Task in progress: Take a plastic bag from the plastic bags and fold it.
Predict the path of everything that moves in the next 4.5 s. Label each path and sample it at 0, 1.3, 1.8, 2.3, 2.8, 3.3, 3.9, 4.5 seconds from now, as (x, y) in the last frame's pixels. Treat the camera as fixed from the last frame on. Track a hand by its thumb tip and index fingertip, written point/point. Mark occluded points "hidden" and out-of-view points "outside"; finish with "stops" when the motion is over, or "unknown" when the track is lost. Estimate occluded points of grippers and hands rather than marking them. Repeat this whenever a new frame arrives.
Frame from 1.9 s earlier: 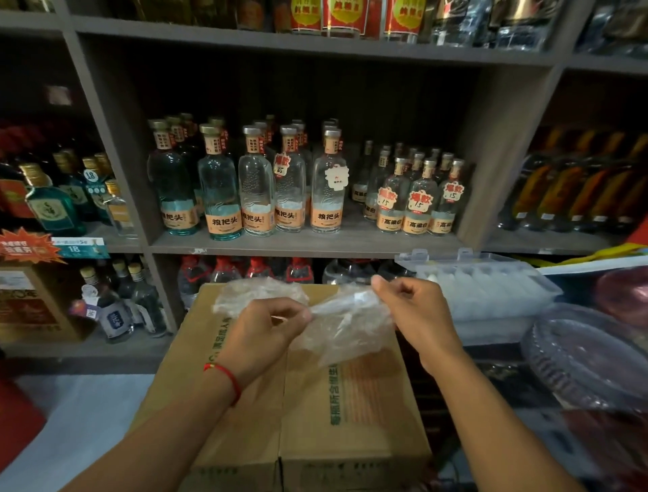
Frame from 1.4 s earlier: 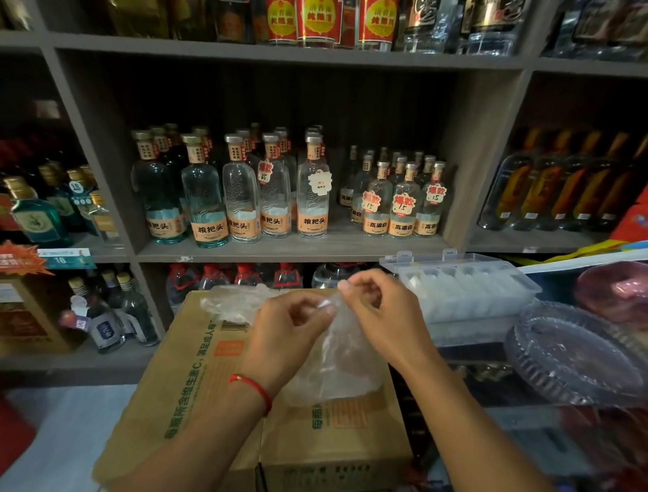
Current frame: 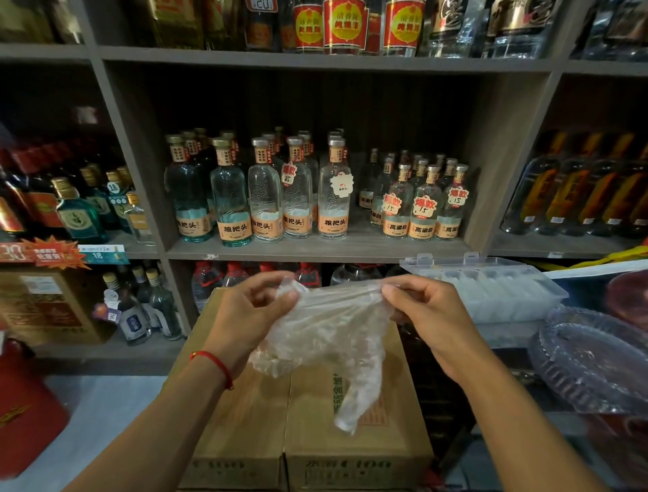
translucent plastic bag: (329, 333) (313, 315) (308, 322) (309, 368) (311, 371) (345, 391) (341, 390) (338, 388)
left hand: (299, 294)/(295, 281) (276, 277)/(280, 278) (251, 277)/(255, 284) (256, 313)/(249, 323) (288, 436)/(287, 418) (269, 377)/(266, 401) (297, 367)/(289, 347) (282, 344)/(285, 358)
right hand: (384, 288)/(376, 284) (394, 297)/(389, 293) (422, 289)/(420, 290) (374, 355)/(370, 356) (329, 432)/(329, 421) (424, 373)/(412, 368) (441, 337)/(425, 330) (442, 343)/(436, 336)

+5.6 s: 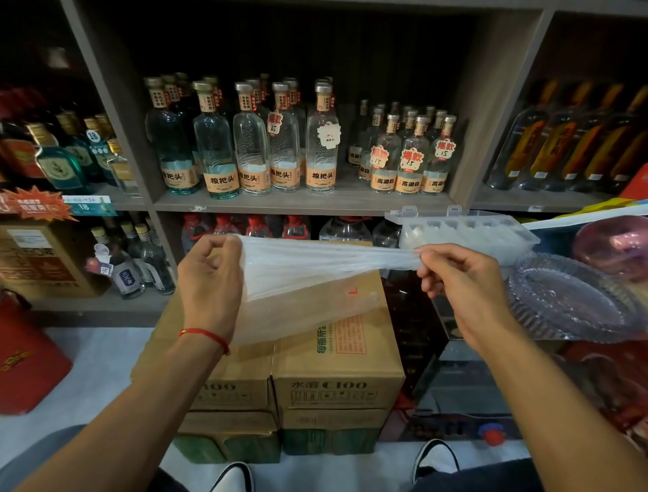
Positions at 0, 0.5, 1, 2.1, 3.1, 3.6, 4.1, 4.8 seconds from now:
translucent plastic bag: (304, 281) (320, 273) (312, 261) (352, 266) (346, 270) (340, 295) (343, 295) (345, 310)
left hand: (235, 236)/(242, 245) (281, 214)/(286, 223) (243, 177)/(245, 186) (303, 257)/(298, 229) (296, 258)/(299, 258) (291, 250)/(292, 240) (288, 238)/(284, 271) (286, 235)/(309, 250)
right hand: (424, 257)/(415, 251) (427, 234)/(420, 232) (354, 235)/(347, 250) (404, 249)/(403, 224) (397, 261)/(399, 256) (382, 254)/(377, 273) (388, 229)/(373, 258) (390, 231)/(390, 259)

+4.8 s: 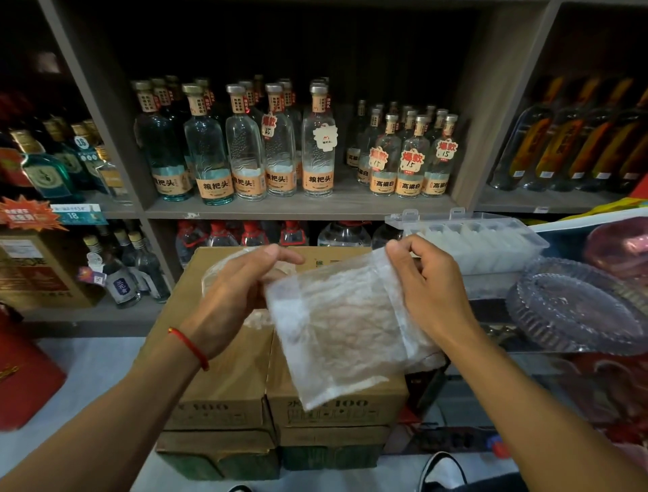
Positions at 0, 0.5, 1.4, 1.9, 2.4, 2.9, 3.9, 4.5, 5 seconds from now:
translucent plastic bag: (342, 327) (343, 318) (330, 297) (330, 322) (333, 330) (356, 321) (367, 310) (359, 302) (343, 289)
left hand: (277, 248)/(303, 262) (307, 284)/(312, 259) (293, 281)/(291, 264) (315, 298)/(316, 299) (325, 303)/(321, 298) (328, 314)/(331, 307) (354, 320)/(351, 302) (335, 308)/(337, 314) (318, 292)/(324, 277)
right hand: (390, 241)/(391, 269) (413, 228)/(376, 258) (366, 281)/(363, 270) (324, 306)/(324, 285) (324, 306)/(327, 301) (345, 294)/(346, 289) (349, 282)/(354, 273) (338, 305)/(344, 291) (362, 288)/(350, 272)

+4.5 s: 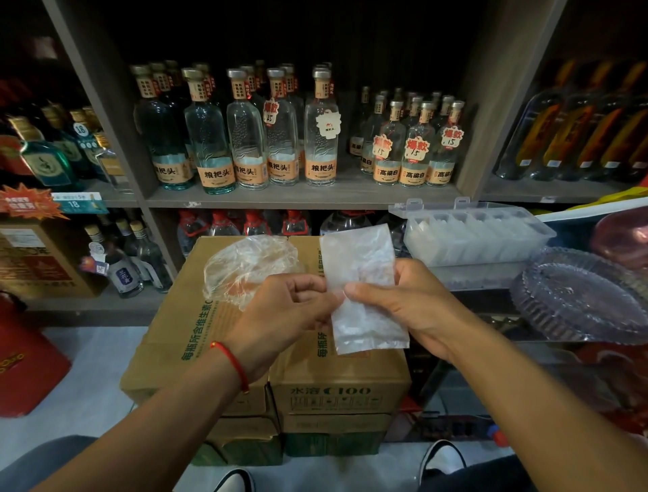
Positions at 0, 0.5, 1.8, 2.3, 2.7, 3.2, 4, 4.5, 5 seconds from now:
translucent plastic bag: (362, 289) (346, 276) (344, 273) (332, 265) (321, 254) (327, 257) (329, 252) (342, 256) (347, 259)
left hand: (339, 295)/(340, 301) (322, 279)/(328, 264) (312, 246)/(333, 263) (301, 238)/(308, 261) (282, 227)/(288, 252) (297, 229)/(304, 256) (291, 222)/(299, 248) (310, 229)/(328, 254) (319, 249)/(326, 264)
right hand: (342, 292)/(347, 279) (366, 275)/(354, 259) (333, 270)/(344, 238) (315, 238)/(325, 247) (346, 214)/(331, 244) (323, 226)/(329, 239) (344, 215)/(344, 235) (330, 236)/(334, 231) (349, 232)/(341, 233)

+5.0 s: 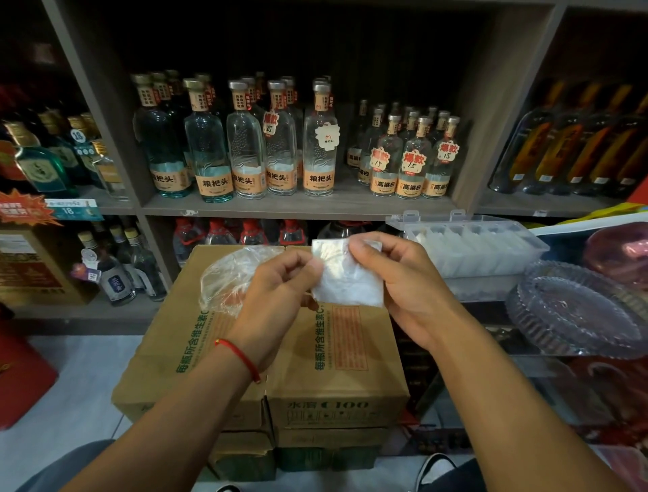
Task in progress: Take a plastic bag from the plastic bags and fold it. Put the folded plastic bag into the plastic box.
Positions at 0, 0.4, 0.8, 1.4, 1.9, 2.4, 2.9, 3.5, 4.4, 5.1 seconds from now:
translucent plastic bag: (347, 272) (344, 274) (348, 304) (338, 276) (347, 270) (343, 270) (368, 271) (434, 273) (432, 229) (421, 248)
left hand: (320, 262)/(326, 277) (321, 264)/(325, 276) (336, 283)/(343, 296) (360, 299)/(366, 313) (325, 251)/(349, 273) (323, 250)/(336, 260) (353, 248)/(359, 265) (408, 273)/(412, 284) (393, 216)/(404, 214) (419, 225)/(423, 228)
right hand: (350, 245)/(341, 246) (369, 251)/(359, 246) (347, 272)/(330, 249) (352, 253)/(342, 240) (342, 249)/(344, 258) (332, 240)/(332, 259) (379, 249)/(377, 277) (442, 260)/(436, 272) (454, 228)/(450, 238) (431, 240)/(436, 236)

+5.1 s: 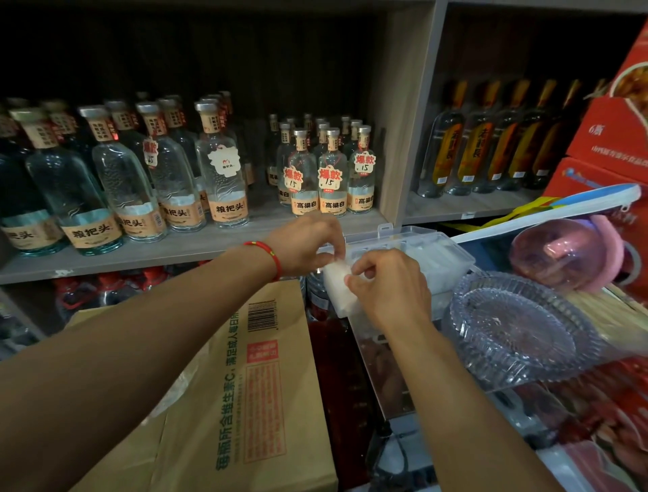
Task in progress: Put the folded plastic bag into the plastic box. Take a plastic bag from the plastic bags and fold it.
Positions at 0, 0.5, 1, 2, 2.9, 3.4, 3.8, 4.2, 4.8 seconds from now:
translucent plastic bag: (174, 391) (174, 391) (174, 391) (81, 406) (141, 386) (160, 383) (159, 382) (144, 376) (157, 378)
left hand: (334, 255)/(339, 257) (317, 256)/(344, 266) (303, 256)/(342, 250) (109, 370)/(111, 350) (108, 346)/(123, 349) (98, 337)/(132, 340) (117, 354)/(125, 343) (100, 343)/(119, 352) (85, 352)/(106, 349)
right hand: (348, 272)/(353, 265) (352, 288)/(344, 278) (370, 291)/(351, 269) (191, 341)/(176, 341) (233, 352)/(237, 307) (270, 335)/(260, 330) (260, 326)/(259, 312) (271, 318)/(271, 304) (298, 307)/(295, 302)

